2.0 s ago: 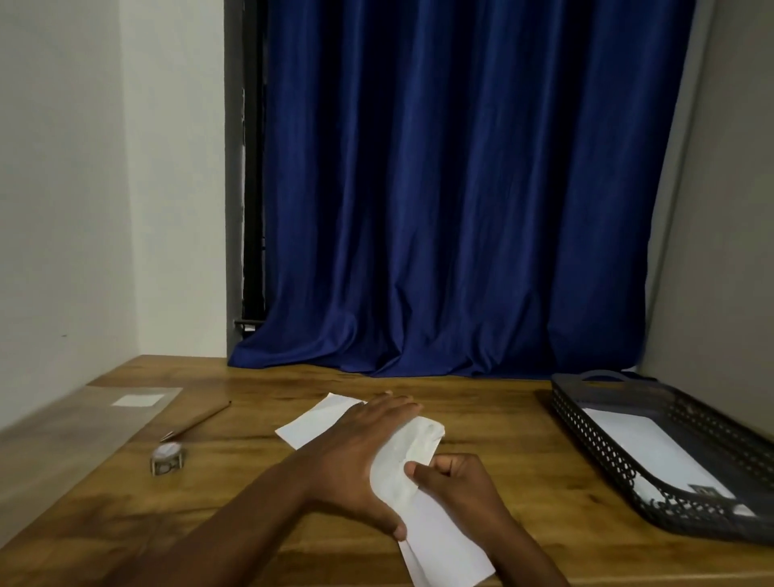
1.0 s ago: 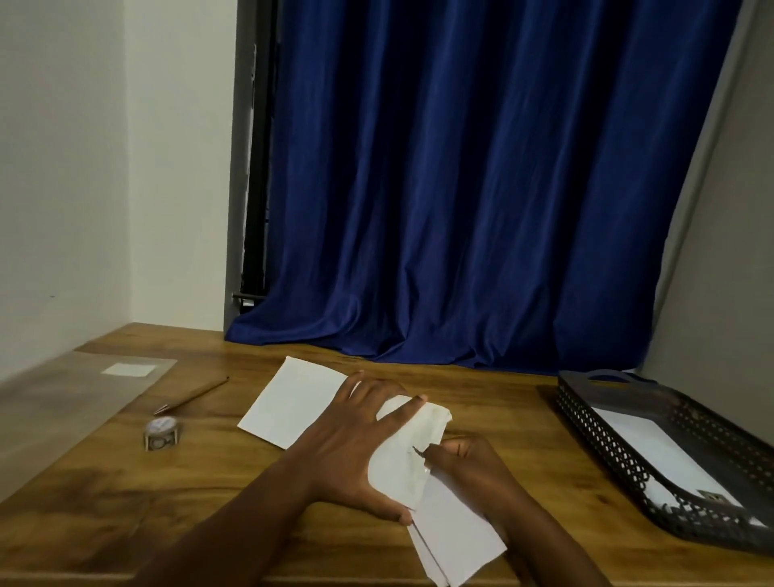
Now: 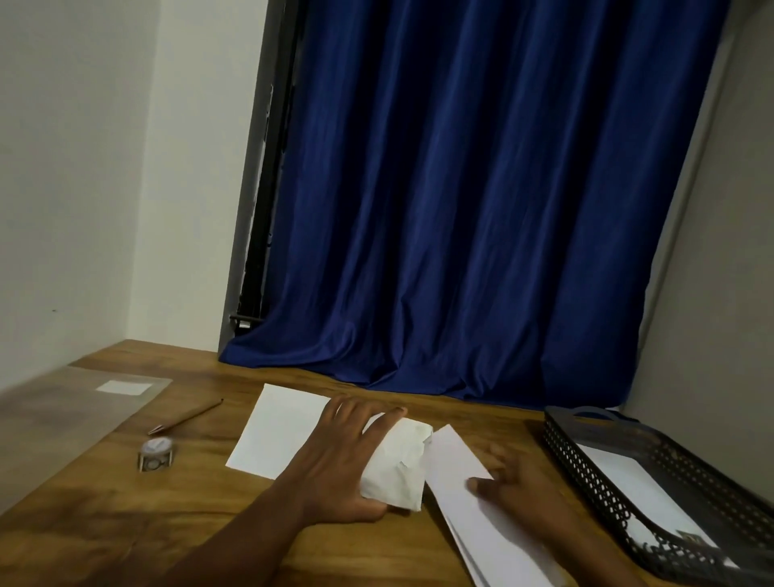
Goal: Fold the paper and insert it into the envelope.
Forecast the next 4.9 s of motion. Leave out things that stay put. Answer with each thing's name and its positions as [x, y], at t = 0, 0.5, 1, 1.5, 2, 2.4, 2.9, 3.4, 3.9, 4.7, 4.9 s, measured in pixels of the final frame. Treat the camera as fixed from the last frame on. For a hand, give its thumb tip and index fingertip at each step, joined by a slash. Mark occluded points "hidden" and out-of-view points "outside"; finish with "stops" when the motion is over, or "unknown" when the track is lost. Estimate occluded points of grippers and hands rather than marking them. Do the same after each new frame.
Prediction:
white envelope: [333, 447] [330, 445] [323, 445] [334, 448] [327, 445] [328, 449] [337, 453] [335, 470] [331, 472] [333, 514] [333, 558]
folded white paper: [485, 514] [505, 509] [483, 505] [451, 489] [428, 468] [429, 473] hidden hidden hidden hidden hidden
left hand: [400, 506]/[404, 407] [400, 505]/[397, 402] [395, 504]/[394, 404] [397, 514]/[405, 415] [394, 502]/[398, 408] [396, 508]/[400, 414] [401, 515]/[406, 422] [405, 515]/[399, 425] [365, 482]/[373, 447] [313, 548]/[307, 478] outside/[264, 529]
right hand: [465, 483]/[463, 447] [492, 478]/[483, 477] [467, 477]/[460, 474] [432, 460]/[440, 424] [471, 456]/[509, 417] [479, 495]/[481, 515] [407, 487]/[407, 509] [451, 460]/[447, 454] [359, 478]/[374, 443] [354, 551]/[381, 485] outside/[382, 511]

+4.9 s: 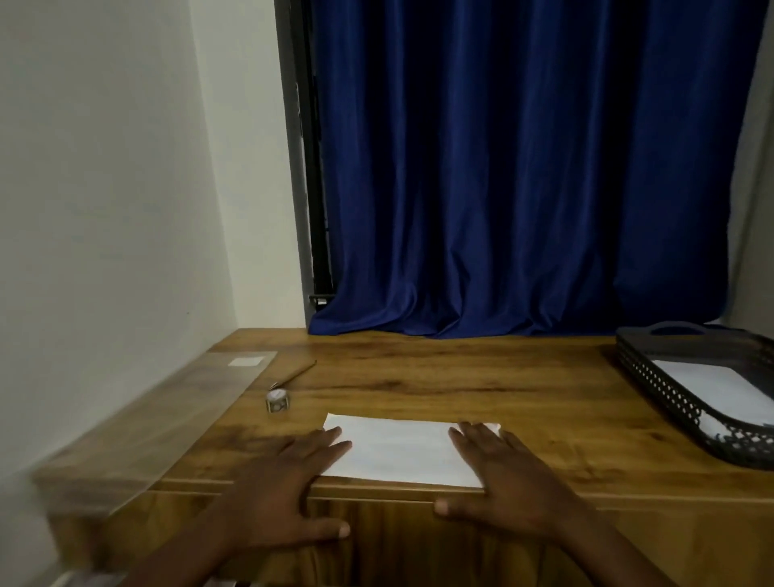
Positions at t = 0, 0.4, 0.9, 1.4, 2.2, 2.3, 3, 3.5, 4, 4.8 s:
white envelope: [409, 451] [407, 457] [407, 435] stops
small roll of stamps: [277, 401] [277, 401] [277, 401] [277, 401] [277, 401] [277, 401] [277, 397] [431, 394] [448, 411] [459, 408]
left hand: [351, 525]/[357, 438] [318, 463]/[326, 451] [337, 412]/[320, 391] [373, 415]/[366, 382] [393, 438]/[388, 408] [388, 430]/[384, 405] [288, 397]/[282, 380] [442, 415]/[433, 385] [463, 436]/[448, 402] [458, 428]/[453, 392]
right hand: [440, 506]/[449, 424] [494, 467]/[486, 461] [472, 422]/[486, 393] [458, 400]/[449, 388] [433, 431]/[453, 401] [440, 421]/[455, 394] [489, 399]/[487, 392] [475, 406]/[474, 404] [467, 419]/[463, 418] [477, 414]/[472, 416]

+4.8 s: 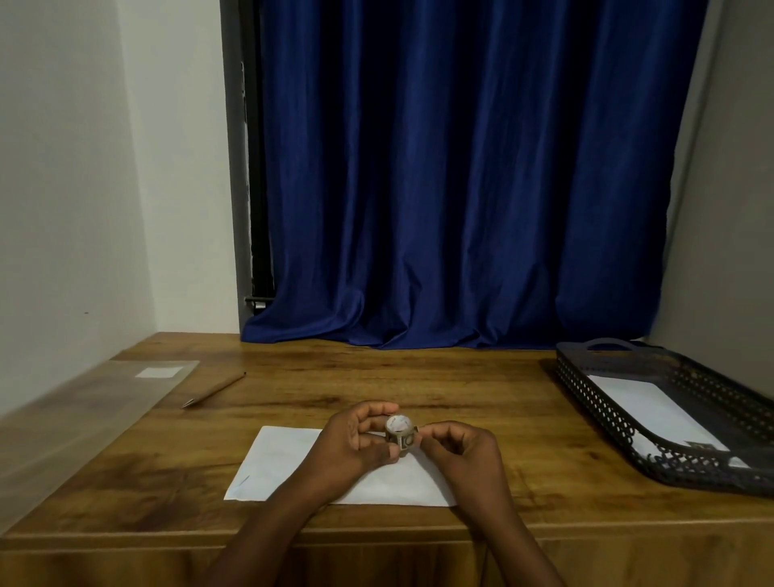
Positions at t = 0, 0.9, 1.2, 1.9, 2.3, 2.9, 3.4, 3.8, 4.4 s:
small roll of stamps: [400, 431] [292, 390] [185, 428] [192, 432] stops
single postage stamp: [415, 437] [411, 440] [409, 441] [429, 428] [404, 449] stops
left hand: [399, 453]/[395, 412] [301, 406]/[292, 374] [202, 434]/[188, 418] [413, 462]/[408, 436] [415, 469]/[397, 407] [413, 468]/[411, 440] [415, 468]/[406, 446] [414, 470]/[405, 454] [416, 471]/[404, 455]
right hand: [420, 437]/[415, 440] [415, 437]/[414, 444] [409, 436]/[412, 444] [431, 428]/[427, 432] [413, 436]/[410, 443] [407, 438]/[405, 441] [407, 446]/[415, 430] [396, 446]/[411, 424] [397, 433]/[412, 422]

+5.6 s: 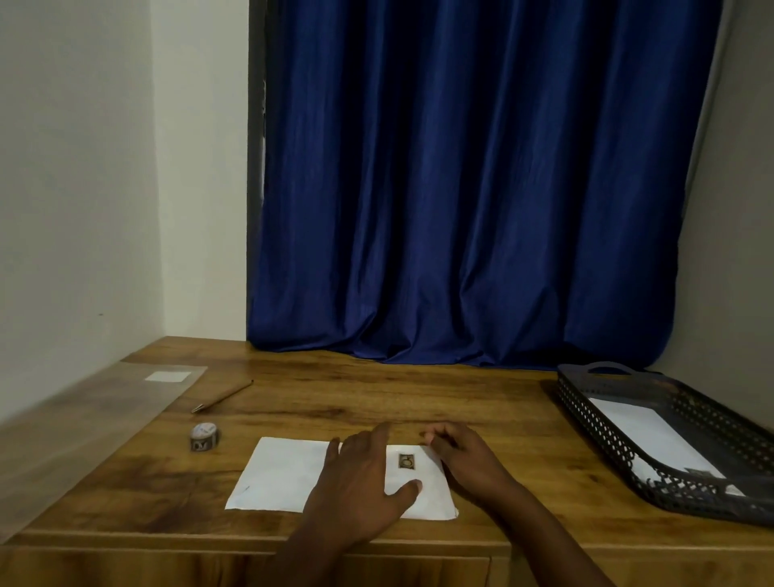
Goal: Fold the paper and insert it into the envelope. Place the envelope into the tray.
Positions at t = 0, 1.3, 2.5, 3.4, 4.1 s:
white envelope: [342, 478] [458, 447] [663, 433] [663, 436] hidden
single postage stamp: [406, 461] [501, 469] [695, 454] [709, 471] hidden
left hand: [420, 477]/[390, 417] [413, 466]/[395, 425] [538, 482]/[512, 450] [466, 445]/[467, 430] [227, 436]/[206, 412]
right hand: [428, 433]/[419, 441] [484, 442]/[482, 453] [676, 443]/[696, 434] [475, 429]/[469, 435] [289, 468]/[306, 436]

